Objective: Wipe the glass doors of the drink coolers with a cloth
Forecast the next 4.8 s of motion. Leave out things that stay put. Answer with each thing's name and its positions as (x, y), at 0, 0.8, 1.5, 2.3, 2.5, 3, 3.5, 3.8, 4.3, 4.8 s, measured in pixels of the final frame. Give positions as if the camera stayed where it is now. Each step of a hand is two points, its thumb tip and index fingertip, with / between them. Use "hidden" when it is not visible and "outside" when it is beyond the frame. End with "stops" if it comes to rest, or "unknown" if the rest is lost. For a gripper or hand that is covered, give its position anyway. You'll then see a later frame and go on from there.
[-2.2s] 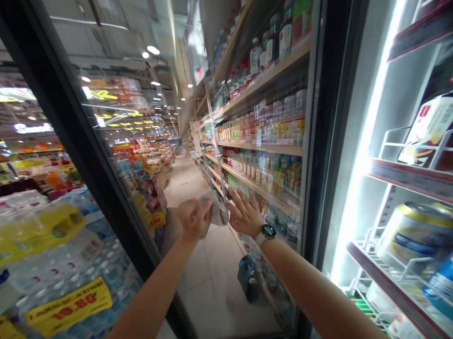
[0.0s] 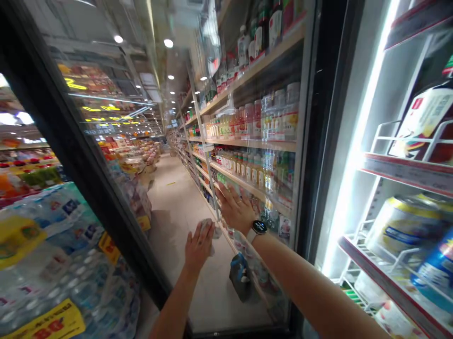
light gray cleaning cloth: (209, 232) (189, 245) (168, 265) (212, 243) (213, 249) (160, 205) (184, 210) (205, 175) (217, 227) (229, 187)
black-framed glass cooler door: (198, 174) (206, 166) (218, 166) (209, 167) (205, 168) (210, 164) (209, 164) (208, 163) (201, 164) (198, 166)
left hand: (206, 235)/(212, 223) (187, 242)/(177, 231) (161, 259)/(145, 251) (207, 251)/(217, 239) (205, 254)/(220, 243) (165, 206)/(150, 192) (186, 216)/(179, 202) (212, 184)/(208, 166) (211, 233)/(223, 223) (230, 199)/(239, 186)
right hand: (223, 205)/(215, 191) (222, 207)/(214, 192) (221, 208)/(215, 193) (223, 208)/(215, 192) (222, 209)/(214, 192) (221, 209)/(214, 193) (222, 206)/(214, 191) (222, 205)/(214, 192) (253, 194)/(252, 176) (254, 194)/(253, 176)

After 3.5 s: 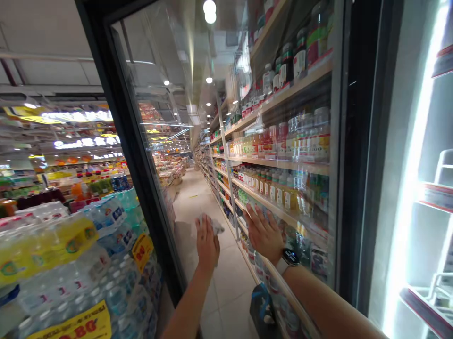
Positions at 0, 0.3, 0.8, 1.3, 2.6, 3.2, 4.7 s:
light gray cleaning cloth: (212, 227) (234, 195) (243, 248) (257, 208) (270, 247) (271, 238) (302, 247)
black-framed glass cooler door: (237, 184) (236, 183) (230, 183) (228, 185) (229, 187) (225, 182) (217, 185)
left hand: (214, 233)/(209, 219) (240, 203)/(238, 186) (237, 254)/(250, 245) (258, 221)/(267, 208) (267, 252)/(281, 245) (266, 246)/(280, 237) (240, 214)/(238, 197)
right hand: (249, 226)/(242, 211) (249, 225)/(241, 211) (283, 218)/(282, 199) (284, 218)/(282, 199) (284, 217)/(284, 198) (286, 217)/(284, 198) (294, 256)/(304, 238)

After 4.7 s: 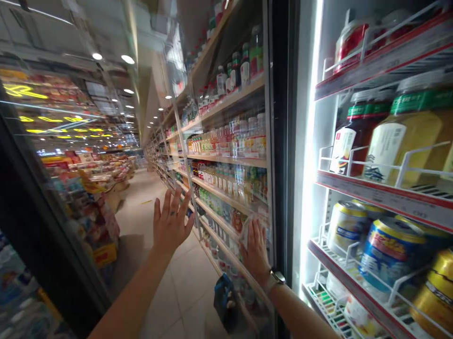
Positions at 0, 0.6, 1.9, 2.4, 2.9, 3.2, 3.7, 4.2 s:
light gray cleaning cloth: (249, 231) (257, 189) (229, 232) (212, 227) (257, 150) (251, 229) (227, 196) (222, 250)
black-framed glass cooler door: (166, 184) (172, 177) (164, 195) (169, 190) (166, 190) (164, 189) (166, 188) (172, 185)
right hand: (244, 240)/(250, 223) (246, 197)/(263, 180) (226, 246)/(211, 241) (209, 232)/(198, 220) (249, 174)/(243, 155) (249, 240)/(239, 228) (228, 210)/(213, 202) (221, 261)/(205, 255)

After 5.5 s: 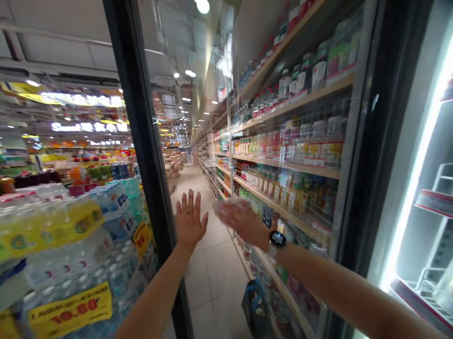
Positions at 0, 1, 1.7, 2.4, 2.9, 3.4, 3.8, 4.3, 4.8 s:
light gray cleaning cloth: (231, 207) (212, 171) (208, 204) (212, 274) (266, 169) (257, 185) (250, 197) (287, 183) (293, 242)
black-framed glass cooler door: (248, 184) (242, 181) (242, 181) (243, 188) (240, 179) (229, 181) (230, 182) (230, 182) (232, 187)
left hand: (207, 212)/(199, 195) (193, 203)/(184, 181) (191, 206)/(183, 182) (192, 208)/(183, 184) (235, 206)/(226, 185) stops
right hand: (234, 220)/(218, 213) (212, 191)/(196, 178) (208, 219)/(197, 216) (211, 285)/(207, 287) (260, 188)/(247, 174) unknown

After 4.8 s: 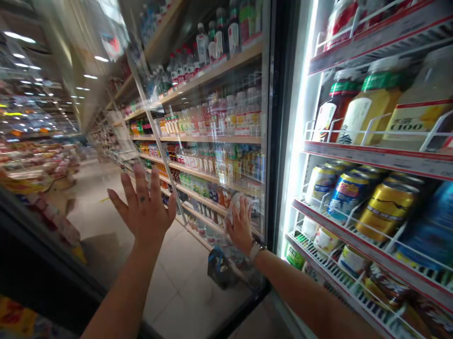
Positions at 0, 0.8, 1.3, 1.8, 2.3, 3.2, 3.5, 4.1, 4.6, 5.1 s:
light gray cleaning cloth: (238, 207) (255, 205) (253, 149) (259, 225) (241, 152) (211, 159) (203, 172) (187, 196) (185, 196) (198, 217)
black-framed glass cooler door: (163, 174) (163, 172) (154, 169) (155, 172) (157, 165) (157, 170) (152, 174) (154, 171) (155, 172) (160, 177)
left hand: (174, 194)/(153, 172) (231, 191)/(232, 171) (230, 191)/(231, 172) (231, 192)/(232, 172) (231, 191)/(230, 171) (183, 202)/(163, 183) (173, 208)/(150, 189) (171, 203)/(149, 184) (172, 204)/(151, 184) (165, 205)/(153, 184)
right hand: (229, 219)/(230, 203) (248, 213)/(254, 198) (245, 159)/(251, 139) (253, 228)/(258, 215) (230, 165)/(240, 144) (209, 179)/(195, 165) unknown

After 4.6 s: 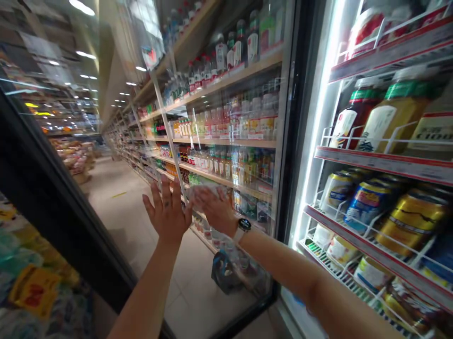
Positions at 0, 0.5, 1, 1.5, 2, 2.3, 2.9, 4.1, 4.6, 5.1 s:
light gray cleaning cloth: (204, 195) (213, 216) (211, 135) (210, 229) (205, 180) (215, 218) (211, 213) (207, 198) (213, 214) (190, 145)
black-framed glass cooler door: (180, 169) (185, 175) (193, 173) (185, 172) (184, 175) (196, 176) (184, 169) (179, 169) (181, 171) (183, 168)
right hand: (206, 209)/(191, 199) (214, 226)/(197, 222) (211, 154)/(199, 133) (214, 239)/(196, 237) (210, 195)/(190, 189) (223, 225)/(203, 228) (212, 227)/(197, 221) (212, 209)/(195, 203) (209, 231)/(197, 220) (188, 165)/(172, 146)

